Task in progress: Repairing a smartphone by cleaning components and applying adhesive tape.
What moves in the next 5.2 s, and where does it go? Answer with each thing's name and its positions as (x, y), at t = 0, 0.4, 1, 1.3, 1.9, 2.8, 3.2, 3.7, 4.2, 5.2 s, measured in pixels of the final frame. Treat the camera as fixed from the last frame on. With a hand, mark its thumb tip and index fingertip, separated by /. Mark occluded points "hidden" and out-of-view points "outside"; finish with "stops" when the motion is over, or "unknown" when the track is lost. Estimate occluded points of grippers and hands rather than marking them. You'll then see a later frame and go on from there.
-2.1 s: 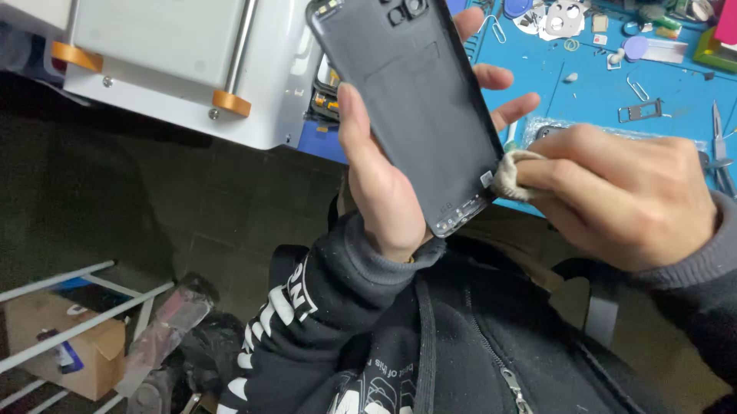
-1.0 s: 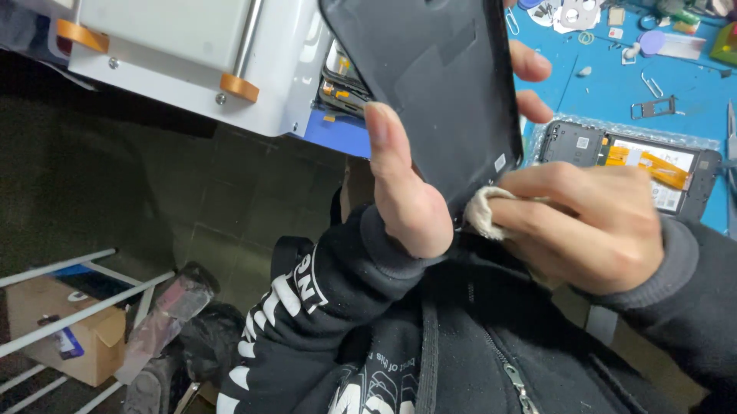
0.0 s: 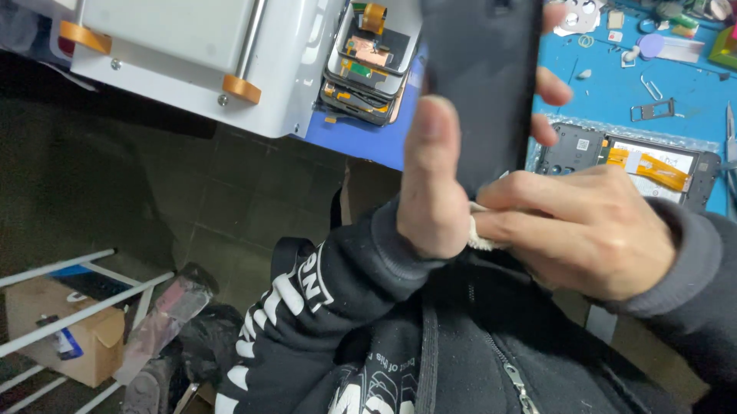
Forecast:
black phone back cover: (481, 80) (462, 89) (468, 87) (510, 70) (426, 98) (469, 100) (496, 135) (475, 130) (529, 128) outside
frayed beige rag: (480, 228) (497, 199) (471, 219) (482, 226) (496, 206) (560, 229) (549, 213) outside outside outside
left hand: (415, 103)/(520, 49) (393, 86)/(513, 59) (426, 72)/(467, 34) (470, 90)/(510, 53) (350, 73)/(444, 22) (417, 90)/(437, 25) (480, 137)/(450, 66) (491, 136)/(498, 99) (537, 145)/(537, 103) (648, 207)/(694, 108)
right hand: (518, 235)/(481, 221) (527, 205)/(503, 197) (510, 234)/(477, 211) (500, 238)/(473, 215) (524, 230)/(510, 203) (566, 169)/(544, 151) (539, 219)/(557, 209) outside outside outside

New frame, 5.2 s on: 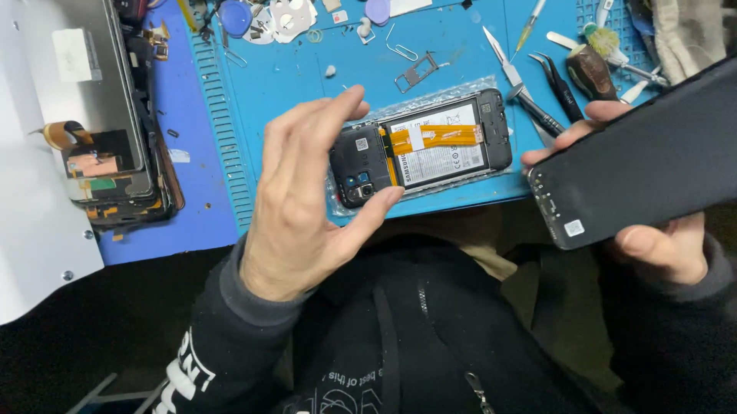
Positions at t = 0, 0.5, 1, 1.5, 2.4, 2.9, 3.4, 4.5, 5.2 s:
black phone back cover: (662, 155) (629, 95) (559, 130) (411, 157) (393, 167) (406, 154) (480, 118) (453, 177) (400, 284)
smartphone body with battery: (421, 147) (421, 147) (421, 147) (421, 147) (421, 147) (421, 147) hidden (440, 181) (406, 266)
bubble wrap sheet: (424, 103) (424, 103) (424, 103) (424, 103) (424, 103) (424, 103) (424, 103) (480, 108) (358, 321)
left hand: (396, 192)/(350, 90) (417, 195)/(400, 87) (368, 217)/(323, 119) (355, 236)/(274, 131) (355, 230)/(302, 118) (382, 224)/(356, 99) (473, 136)/(465, 70) (493, 150)/(479, 108) (372, 224)/(347, 208)
right hand: (617, 240)/(592, 110) (567, 166)/(593, 47) (523, 169)/(496, 90) (484, 185)/(436, 93) (486, 193)/(441, 106) (512, 192)/(483, 115) (479, 192)/(476, 166) (498, 204)/(500, 191) (445, 169)/(432, 140)

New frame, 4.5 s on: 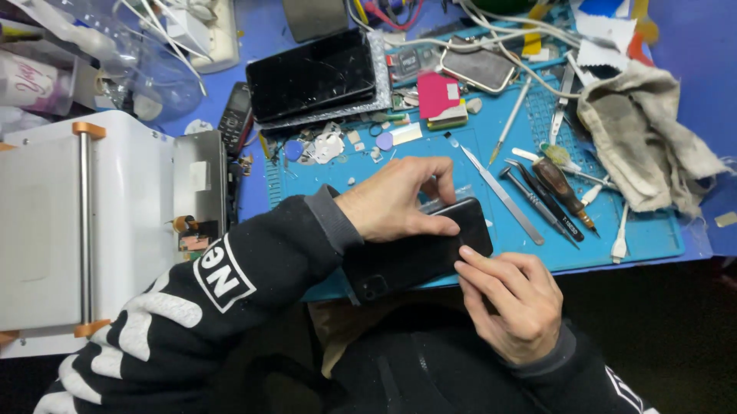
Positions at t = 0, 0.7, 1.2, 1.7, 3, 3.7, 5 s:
black phone back cover: (417, 251) (377, 336) (363, 365) (372, 363) (383, 328) (366, 263) (380, 228)
smartphone body with battery: (417, 255) (384, 331) (373, 364) (381, 364) (391, 326) (373, 258) (390, 222)
bubble wrap sheet: (443, 201) (388, 349) (395, 373) (397, 390) (396, 324) (378, 218) (423, 155)
left hand: (453, 232)/(442, 202) (356, 284)/(341, 274) (339, 316)/(357, 285) (363, 321)/(375, 313) (358, 314)/(343, 344) (345, 265)/(360, 278) (337, 268)/(344, 230)
right hand: (467, 275)/(460, 262) (417, 246)/(409, 225) (421, 314)/(423, 290) (433, 313)/(445, 312) (433, 285)/(423, 276) (411, 247)/(399, 218) (392, 256)/(412, 194)

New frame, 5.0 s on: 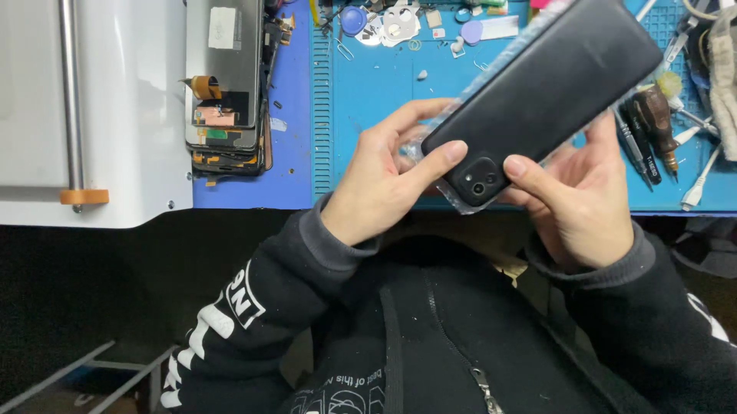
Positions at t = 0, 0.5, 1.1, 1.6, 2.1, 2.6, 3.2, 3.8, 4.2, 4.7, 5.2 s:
black phone back cover: (541, 101) (445, 238) (469, 275) (464, 280) (462, 279) (465, 262) (466, 181) (462, 167) (429, 178) (394, 169) (431, 167)
smartphone body with battery: (541, 101) (445, 238) (469, 275) (464, 280) (462, 279) (465, 262) (466, 181) (468, 168) (429, 178) (394, 169) (431, 167)
bubble wrap sheet: (501, 67) (474, 195) (506, 285) (506, 290) (504, 287) (503, 280) (520, 177) (506, 165) (474, 178) (439, 167) (480, 168)
SIM card tray: (493, 86) (493, 86) (493, 86) (493, 86) (493, 86) (493, 86) (493, 86) (493, 86) (493, 86) (482, 91) (531, 94)
left hand: (458, 149)/(464, 108) (445, 168)/(446, 94) (448, 204)/(465, 181) (444, 204)/(456, 208) (433, 201)/(444, 207) (419, 206)/(437, 180) (423, 173)/(425, 199) (423, 159)/(450, 153) (421, 160)/(427, 129) (389, 146)/(395, 109) (427, 143)/(432, 110)
right hand: (507, 152)/(541, 85) (486, 264)/(468, 217) (495, 212)/(484, 170) (498, 210)/(490, 214) (517, 215)/(513, 225) (504, 250)/(494, 232) (508, 210)/(499, 166) (492, 218)/(497, 151) (524, 165)/(502, 143) (494, 91)/(506, 73) (546, 90)/(572, 59)

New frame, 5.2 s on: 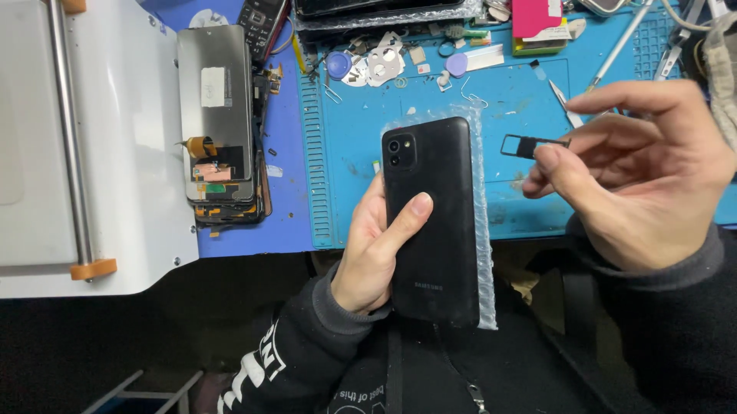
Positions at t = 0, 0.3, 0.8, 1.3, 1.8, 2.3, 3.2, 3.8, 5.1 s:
black phone back cover: (432, 221) (436, 224) (437, 226) (438, 234) (434, 232) (436, 244) (437, 251) (439, 230) (455, 225)
smartphone body with battery: (432, 221) (436, 224) (437, 226) (438, 234) (434, 232) (436, 244) (437, 251) (439, 230) (455, 225)
bubble wrap sheet: (483, 221) (488, 222) (490, 225) (492, 229) (491, 225) (488, 242) (491, 252) (491, 223) (508, 203)
SIM card tray: (530, 147) (504, 145) (505, 150) (508, 163) (525, 153) (506, 166) (517, 179) (501, 152) hidden
left hand: (426, 200)/(429, 160) (435, 203)/(436, 159) (435, 208)/(436, 160) (441, 220)/(434, 167) (437, 216)/(432, 165) (433, 218)/(438, 168) (439, 223)/(448, 179) (448, 213)/(437, 160) (462, 217)/(451, 172)
right hand: (544, 148)/(570, 115) (526, 151)/(541, 132) (528, 157)/(545, 137) (533, 160)/(540, 139) (552, 146)/(573, 106) (540, 199)/(536, 172) (548, 210)/(532, 193) (525, 161)/(521, 136) (513, 221)/(511, 190)

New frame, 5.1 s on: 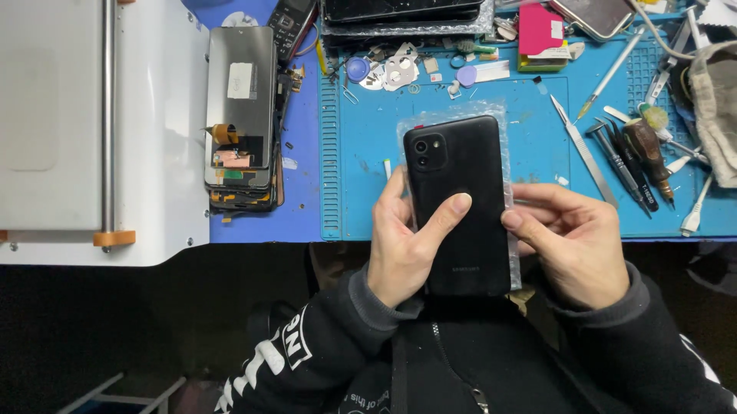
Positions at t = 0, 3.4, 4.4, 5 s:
black phone back cover: (461, 207) (337, 285) stops
smartphone body with battery: (461, 207) (337, 285) stops
bubble wrap sheet: (508, 195) (263, 253) stops
small dirty cloth: hidden (198, 310) (233, 325) (236, 267)
clear spray bottle: hidden hidden (300, 254) (319, 343)
left hand: (467, 200)/(457, 162) (174, 331)/(209, 280) (202, 339)/(229, 279) (198, 288)/(234, 236)

